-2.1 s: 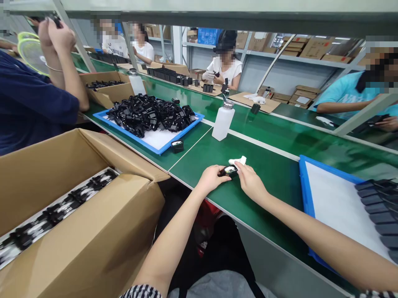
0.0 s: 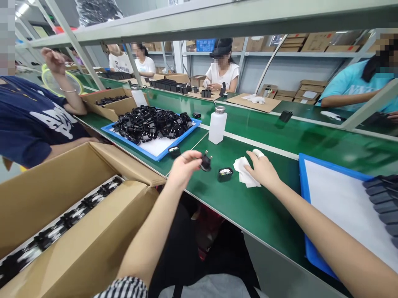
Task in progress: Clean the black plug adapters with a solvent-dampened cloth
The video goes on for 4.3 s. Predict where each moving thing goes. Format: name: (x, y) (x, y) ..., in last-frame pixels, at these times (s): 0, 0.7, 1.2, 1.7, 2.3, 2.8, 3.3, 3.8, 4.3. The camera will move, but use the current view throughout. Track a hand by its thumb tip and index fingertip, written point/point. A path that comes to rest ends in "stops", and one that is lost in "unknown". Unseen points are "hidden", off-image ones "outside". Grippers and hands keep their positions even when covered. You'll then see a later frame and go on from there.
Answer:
black adapter body with white insert: (225, 174) (223, 174) (222, 175) (223, 174) (228, 173) (226, 173) (293, 207) outside hidden
black pronged plug cap: (205, 162) (231, 170) (229, 168) (227, 170) (227, 169) (226, 168) (302, 204) outside hidden
left hand: (201, 159)/(199, 154) (226, 163)/(224, 165) (225, 179)/(219, 166) (225, 177)/(223, 167) (224, 178)/(221, 173) (226, 179)/(221, 173) unknown
right hand: (244, 165)/(244, 153) (234, 170)/(229, 166) (233, 169)/(224, 164) (230, 174)/(226, 166) (229, 175)/(229, 171) (229, 175)/(227, 171) (249, 272)/(232, 231) outside outside/(326, 291)

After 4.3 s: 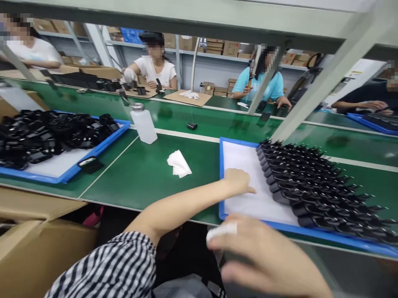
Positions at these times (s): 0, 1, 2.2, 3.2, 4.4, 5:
white cleaning cloth: (179, 164) (179, 164) (149, 153) (161, 168) stops
black adapter body with white insert: (192, 126) hidden (148, 166) (141, 170) stops
left hand: (256, 191)/(242, 182) (153, 189)/(154, 193) (154, 177)/(152, 162) (130, 167)/(131, 156) (54, 265)/(80, 243) (40, 281)/(58, 256)

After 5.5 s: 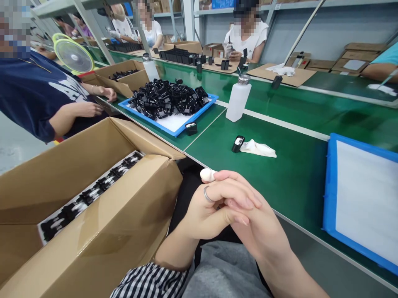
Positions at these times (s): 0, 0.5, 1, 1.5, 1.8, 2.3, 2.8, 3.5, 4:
left hand: (248, 217)/(250, 208) (249, 218)/(253, 205) (245, 216)/(257, 195) (232, 204)/(239, 195) (232, 203)/(240, 192) (232, 197)/(237, 200) unknown
right hand: (226, 194)/(217, 177) (229, 194)/(221, 181) (230, 195)/(218, 182) (243, 188)/(249, 165) (240, 188)/(244, 167) (238, 185)/(235, 167) (236, 180)/(225, 171) (222, 188)/(211, 177) (218, 192)/(211, 180)

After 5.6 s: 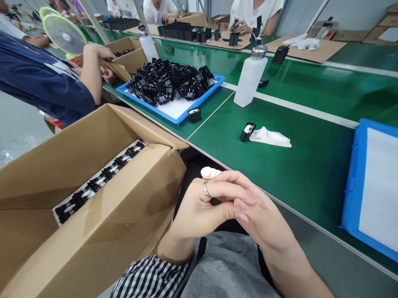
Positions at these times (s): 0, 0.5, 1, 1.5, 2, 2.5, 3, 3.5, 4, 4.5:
white cleaning cloth: (271, 137) (271, 137) (271, 137) (271, 137) (271, 137) (271, 137) (271, 137) (274, 137) (243, 128) (264, 122)
black adapter body with white insert: (263, 83) (263, 83) (263, 83) (263, 83) (312, 82) (308, 83) (263, 105) (262, 109) stops
left hand: (249, 211)/(258, 204) (246, 207)/(255, 199) (242, 150)/(236, 135) (244, 136)/(244, 128) (245, 134)/(244, 127) (245, 135)/(243, 127) (251, 129)/(247, 126) (251, 128)/(247, 125) (245, 137)/(236, 117) (248, 138)/(243, 122)
right hand: (232, 196)/(217, 179) (232, 191)/(219, 175) (306, 160)/(296, 152) (257, 138)/(252, 131) (296, 94)/(309, 86) (288, 101)/(293, 90) (259, 116)/(263, 105) (264, 130)/(267, 131) (248, 128)/(238, 127) (269, 117)/(260, 119)

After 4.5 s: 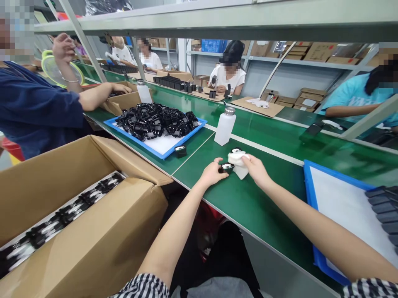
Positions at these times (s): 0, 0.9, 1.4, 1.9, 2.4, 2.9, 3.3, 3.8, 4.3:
white cleaning cloth: (239, 162) (252, 147) (243, 145) (234, 151) (256, 170) (253, 178) (263, 165) (294, 184) (302, 187)
black adapter body with white insert: (226, 168) (221, 156) (230, 153) (229, 157) (229, 167) (229, 171) stops
black adapter body with white insert: (236, 151) (236, 151) (238, 153) (233, 155) (228, 160) stops
black pronged plug cap: hidden hidden hidden hidden hidden hidden (174, 130) (184, 155) (186, 157)
left hand: (228, 175)/(223, 160) (223, 162)/(220, 154) (229, 156)/(229, 145) (234, 159)/(224, 144) (232, 176)/(227, 156) (165, 135)/(168, 126) (176, 134)/(172, 124) (186, 158)/(185, 148) (188, 161)/(187, 151)
right hand: (242, 158)/(236, 158) (255, 140)/(251, 142) (246, 144)/(241, 144) (235, 153)/(230, 151) (250, 158)/(249, 158) (249, 160)/(250, 156) (259, 157)/(251, 168) (272, 181)/(288, 203) (284, 186)/(298, 209)

